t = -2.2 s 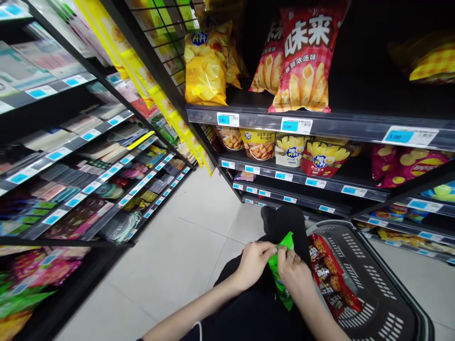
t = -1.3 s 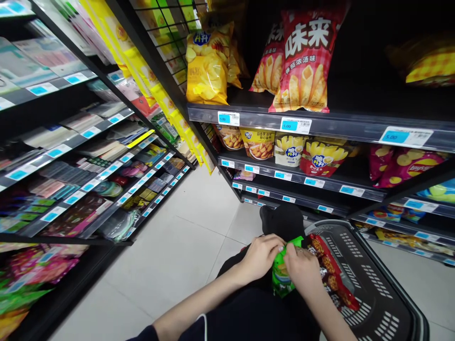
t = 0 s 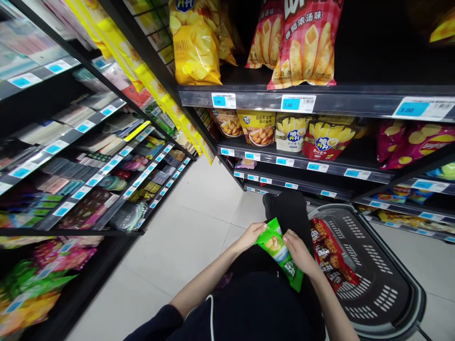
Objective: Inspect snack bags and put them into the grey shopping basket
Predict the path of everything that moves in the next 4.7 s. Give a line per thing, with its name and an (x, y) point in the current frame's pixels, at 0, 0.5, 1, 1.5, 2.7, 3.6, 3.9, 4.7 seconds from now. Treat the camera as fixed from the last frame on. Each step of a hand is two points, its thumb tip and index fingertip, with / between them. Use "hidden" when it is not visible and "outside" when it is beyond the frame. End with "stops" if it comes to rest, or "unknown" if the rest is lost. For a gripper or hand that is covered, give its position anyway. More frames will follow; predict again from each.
green peanut snack bag: (281, 254) (282, 256) (280, 252) (282, 256) (283, 271) (283, 265) stops
left hand: (268, 224)/(267, 234) (267, 228)/(266, 238) (265, 228)/(269, 230) (298, 265)/(298, 266) (304, 267)/(302, 265) (306, 260)/(301, 257) (306, 256)/(306, 255) (308, 254)/(303, 253)
right hand: (284, 238)/(283, 247) (296, 263)/(298, 260) (295, 250)/(292, 253) (306, 274)/(314, 259) (311, 270)/(311, 257) (307, 262)/(305, 263) stops

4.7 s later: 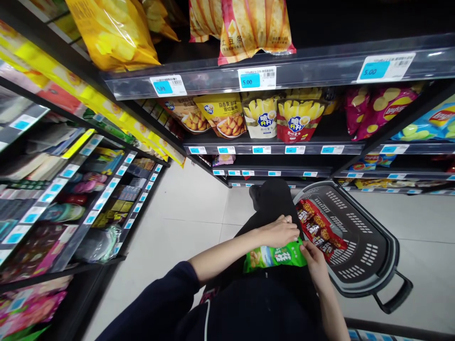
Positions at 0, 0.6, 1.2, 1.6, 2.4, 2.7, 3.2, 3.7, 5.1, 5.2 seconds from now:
green peanut snack bag: (275, 255) (276, 256) (278, 257) (277, 256) (289, 244) (301, 260) (302, 274) (296, 278) (312, 247) (313, 247)
left hand: (298, 240)/(293, 240) (295, 247)/(290, 226) (298, 244)/(296, 243) (298, 240)/(296, 241) (307, 229)/(303, 221) (314, 248)/(304, 219) (309, 267)/(297, 231) (293, 295)/(292, 231) (271, 254)/(271, 257) (271, 251)/(270, 255)
right hand: (300, 246)/(299, 250) (299, 241)/(302, 251) (304, 245)/(302, 251) (303, 243)/(301, 248) (305, 231)/(304, 234) (310, 235)/(317, 246) (302, 241)/(312, 253) (307, 224)/(311, 232) (365, 223)/(365, 229) (365, 222)/(364, 227)

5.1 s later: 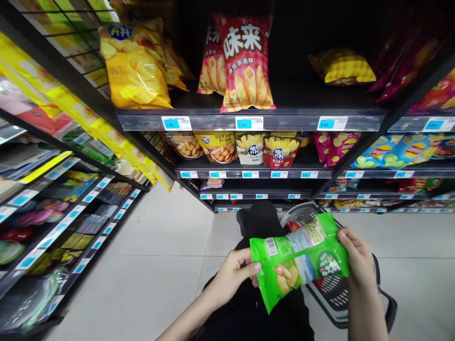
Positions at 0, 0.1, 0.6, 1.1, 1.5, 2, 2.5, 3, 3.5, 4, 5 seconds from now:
green peanut snack bag: (299, 259) (300, 258) (298, 267) (286, 270) (294, 251) (292, 256) (294, 243) (291, 244) (304, 247) (287, 254) (256, 275)
left hand: (264, 267)/(264, 272) (264, 264)/(263, 271) (263, 282)/(271, 294) (259, 291)/(260, 305) (262, 277)/(270, 282) (268, 291)/(270, 300) (279, 290)/(284, 284) (284, 293)/(285, 286) (255, 256)/(262, 243) (247, 235)/(251, 230) (216, 230)/(215, 236)
right hand: (338, 233)/(340, 240) (337, 232)/(339, 238) (332, 228)/(333, 234) (310, 221)/(313, 227) (322, 205)/(324, 213) (312, 200)/(316, 208) (311, 197)/(314, 207) (311, 200)/(314, 208) (347, 233)/(342, 233) (326, 272)/(331, 267) (304, 320)/(298, 315)

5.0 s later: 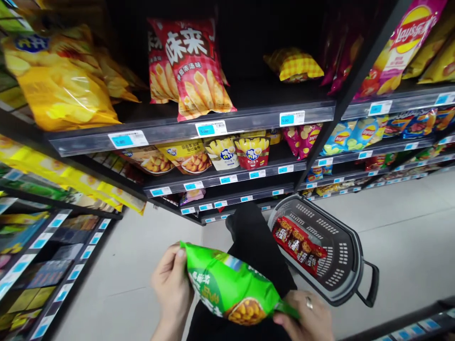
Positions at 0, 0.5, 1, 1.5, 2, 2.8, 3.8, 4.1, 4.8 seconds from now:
green peanut snack bag: (233, 287) (246, 276) (247, 276) (250, 291) (261, 268) (269, 272) (272, 271) (269, 269) (269, 276)
left hand: (186, 250)/(187, 256) (213, 236)/(210, 249) (204, 244)/(205, 253) (215, 260)/(229, 262) (219, 253)/(225, 253) (229, 253)/(231, 266) (228, 256)/(230, 267) (231, 255)/(231, 264) (226, 273)/(224, 292)
right hand: (281, 320)/(279, 316) (280, 280)/(274, 278) (283, 278)/(283, 286) (282, 317)/(268, 309) (290, 278)/(297, 254) (302, 270)/(295, 267) (305, 271)/(299, 272) (303, 261)/(298, 270) (306, 276)/(305, 278)

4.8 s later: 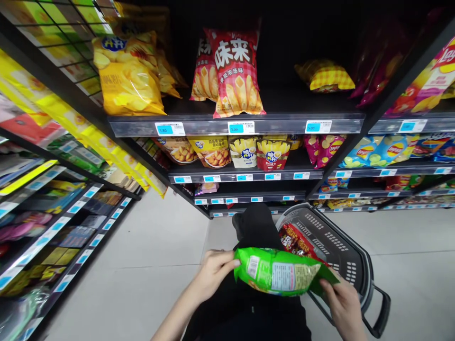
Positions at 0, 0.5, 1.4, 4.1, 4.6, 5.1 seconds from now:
green peanut snack bag: (281, 272) (279, 272) (277, 278) (345, 248) stops
grey shopping basket: (328, 256) (328, 256) (328, 256) (328, 256) (328, 253) (350, 282)
left hand: (241, 260)/(238, 277) (238, 256)/(239, 250) (242, 241)/(242, 255) unknown
right hand: (317, 279)/(315, 282) (331, 295)/(316, 276) (316, 279)/(315, 274) (287, 219)/(290, 219) (285, 221)/(284, 217) (320, 283)/(318, 271)

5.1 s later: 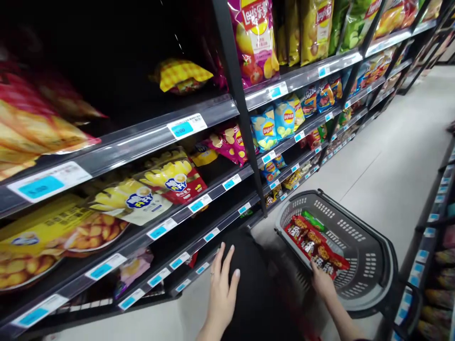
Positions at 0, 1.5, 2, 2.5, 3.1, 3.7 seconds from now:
green peanut snack bag: hidden (249, 220) (207, 277) (229, 272) (240, 257) (237, 255)
grey shopping basket: (337, 249) (322, 221) (337, 232) (333, 236) stops
left hand: (235, 271)/(233, 249) (244, 216)/(246, 218) (208, 274)/(210, 279) (221, 270)/(238, 268) (216, 266)/(221, 264) (209, 268)/(215, 267)
right hand: (318, 277)/(311, 263) (310, 257)/(312, 250) (307, 245)/(308, 242) (245, 268)/(243, 245) (256, 249)/(262, 251) (257, 247)/(262, 251)

